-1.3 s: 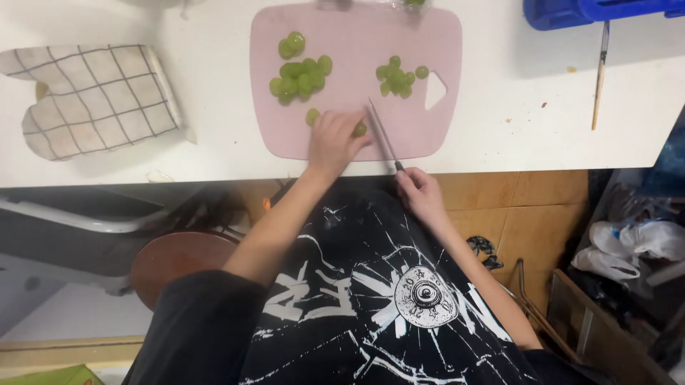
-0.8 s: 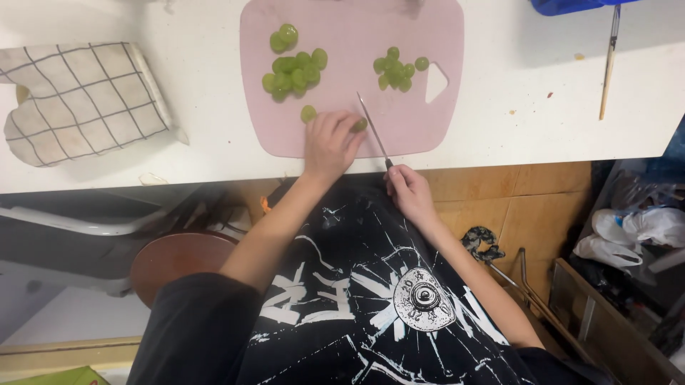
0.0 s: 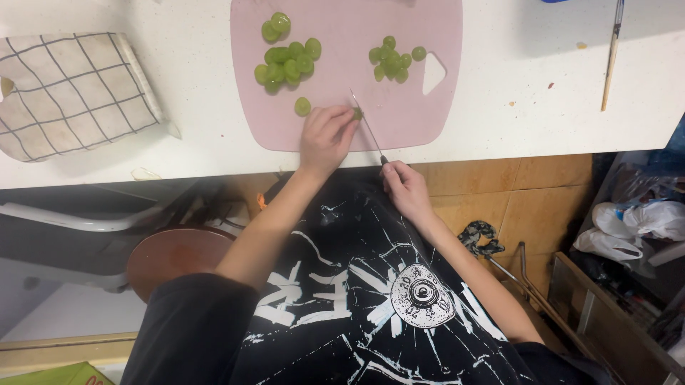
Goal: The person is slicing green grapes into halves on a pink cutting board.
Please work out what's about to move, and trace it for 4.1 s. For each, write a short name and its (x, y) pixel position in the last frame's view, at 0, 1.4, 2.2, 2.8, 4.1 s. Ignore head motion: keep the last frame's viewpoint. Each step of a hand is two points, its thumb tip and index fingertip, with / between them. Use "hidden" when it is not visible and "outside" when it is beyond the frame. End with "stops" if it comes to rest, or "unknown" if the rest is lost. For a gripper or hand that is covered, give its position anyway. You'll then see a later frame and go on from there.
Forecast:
small knife with black handle: (370, 133) (390, 127) (370, 140) (368, 136) (375, 131)
right hand: (386, 167)/(382, 177) (403, 161)/(399, 173) (388, 171)/(387, 179) (385, 167)/(387, 171) (391, 165)/(387, 177)

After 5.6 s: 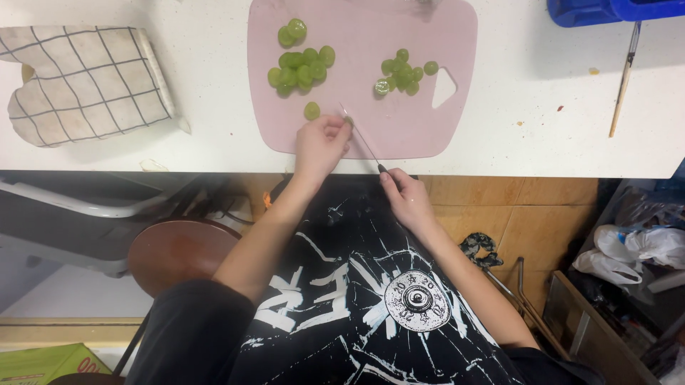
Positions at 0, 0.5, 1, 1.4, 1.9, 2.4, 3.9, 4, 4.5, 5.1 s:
small knife with black handle: (366, 145) (360, 143) (357, 139) (358, 140) (380, 152) (413, 121) (436, 111) (438, 108) (433, 109) (418, 119)
green grape: (348, 122) (346, 122) (345, 122) (347, 121) (344, 120) (308, 69) hidden hidden hidden hidden
green grape slice: (311, 110) (311, 110) (311, 110) (311, 110) (311, 110) (311, 110) (314, 105) (310, 95) hidden hidden
left hand: (350, 125)/(346, 127) (348, 123)/(347, 130) (347, 123)/(346, 130) (348, 123)/(347, 129) (343, 120)/(343, 129) (309, 76)/(308, 74) (323, 116)/(314, 103) (318, 105)/(308, 95) (324, 93)/(329, 79) outside
right hand: (383, 176)/(384, 180) (377, 172)/(378, 176) (372, 170)/(374, 173) (374, 170)/(376, 174) (397, 181)/(397, 181) (426, 161)/(420, 171) (444, 154)/(434, 165) (445, 152)/(435, 163) (441, 151)/(432, 162) (431, 152)/(429, 160)

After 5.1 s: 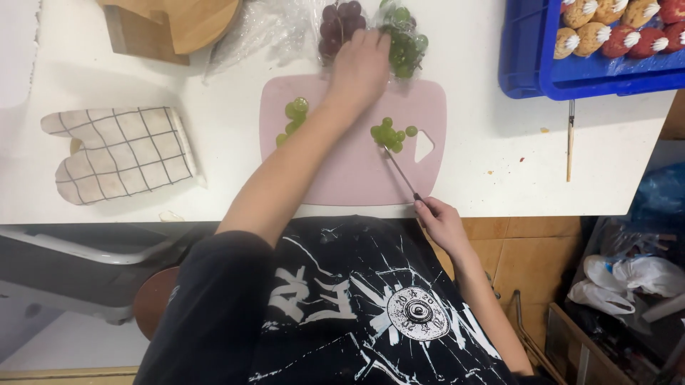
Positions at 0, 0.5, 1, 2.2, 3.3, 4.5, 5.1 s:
small knife with black handle: (404, 176) (407, 175) (385, 167) (375, 194) (388, 192) (370, 207) (368, 206)
bunch of green grapes in plastic wrap: (404, 43) (399, 46) (403, 53) (379, 103) stops
left hand: (380, 59)/(384, 38) (398, 54)/(393, 40) (383, 52)/(382, 43) (359, 193)/(353, 184) (354, 190)/(350, 183) (353, 191)/(348, 187) (352, 191)/(347, 188)
right hand: (417, 204)/(416, 211) (420, 205)/(417, 215) (400, 194)/(399, 201) (390, 226)/(386, 239) (398, 224)/(395, 237) (386, 236)/(383, 244) (383, 233)/(384, 242)

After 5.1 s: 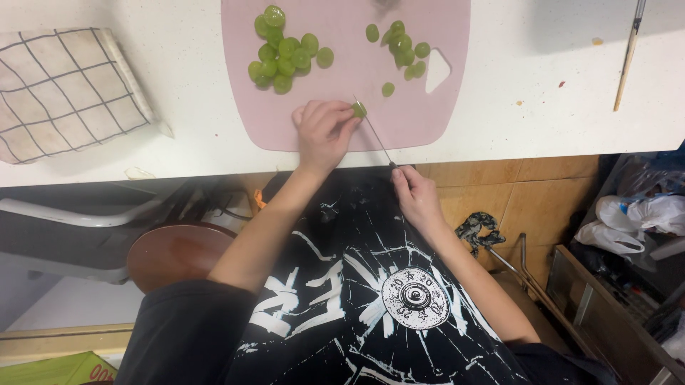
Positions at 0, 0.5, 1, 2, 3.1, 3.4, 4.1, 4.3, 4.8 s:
small knife with black handle: (377, 138) (370, 129) (386, 137) (371, 132) (404, 131) (428, 123) (432, 91) (430, 92) (425, 89)
left hand: (358, 121)/(351, 117) (358, 120)/(350, 117) (354, 118)/(349, 111) (353, 117)/(347, 117) (344, 113)/(346, 104) (346, 109)/(344, 100) (340, 95)/(331, 79) (362, 118)/(341, 93) (365, 110)/(359, 87)
right hand: (395, 171)/(395, 180) (387, 160)/(389, 166) (403, 173)/(401, 184) (390, 166)/(391, 174) (423, 166)/(423, 171) (442, 161)/(435, 173) (451, 133)/(445, 147) (449, 133)/(444, 148) (443, 128)/(439, 142)

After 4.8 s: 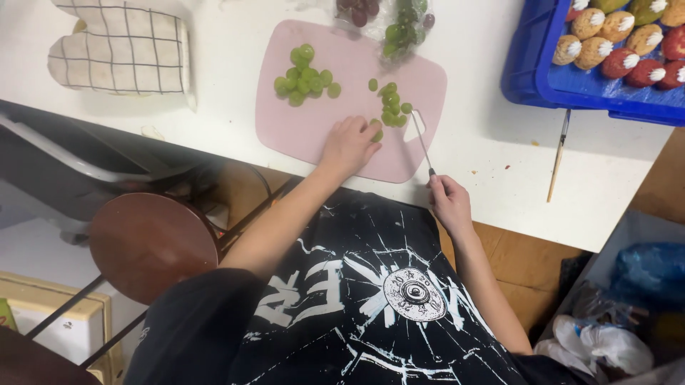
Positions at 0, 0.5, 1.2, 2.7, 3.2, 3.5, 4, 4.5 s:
small knife with black handle: (424, 147) (423, 144) (424, 145) (431, 147) (439, 142) (442, 142) (441, 142) (392, 163)
bunch of green grapes in plastic wrap: (406, 30) (406, 30) (406, 30) (406, 30) (428, 16) (445, 11) (438, 16) (401, 64)
left hand: (378, 147)/(379, 129) (316, 100)/(316, 80) (378, 125)/(382, 116) (395, 45)/(390, 60) (421, 43)/(407, 29) (435, 39)/(425, 26) (416, 41)/(412, 44) (396, 60)/(385, 52)
right hand: (433, 178)/(428, 190) (432, 176)/(427, 188) (434, 177)/(427, 188) (438, 177)/(432, 188) (446, 175)/(437, 187) (446, 174)/(437, 185) (446, 174)/(437, 186) (418, 184)/(415, 191)

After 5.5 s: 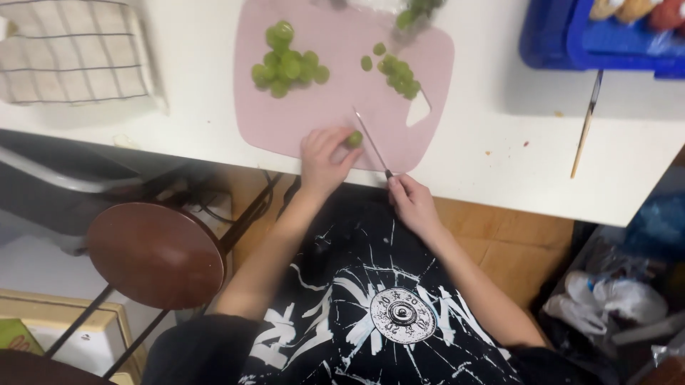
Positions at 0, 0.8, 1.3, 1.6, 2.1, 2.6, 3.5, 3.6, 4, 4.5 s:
small knife with black handle: (375, 147) (366, 149) (367, 150) (367, 150) (370, 156) (397, 138) (371, 164) (371, 163) (369, 162) (381, 175)
right hand: (393, 181)/(389, 192) (382, 180)/(382, 181) (384, 182)/(385, 185) (383, 183)/(384, 187) (387, 185)/(388, 189) (412, 175)/(408, 185) (389, 194)/(390, 196) (389, 194)/(389, 196) (386, 192)/(388, 194) (398, 204)/(400, 206)

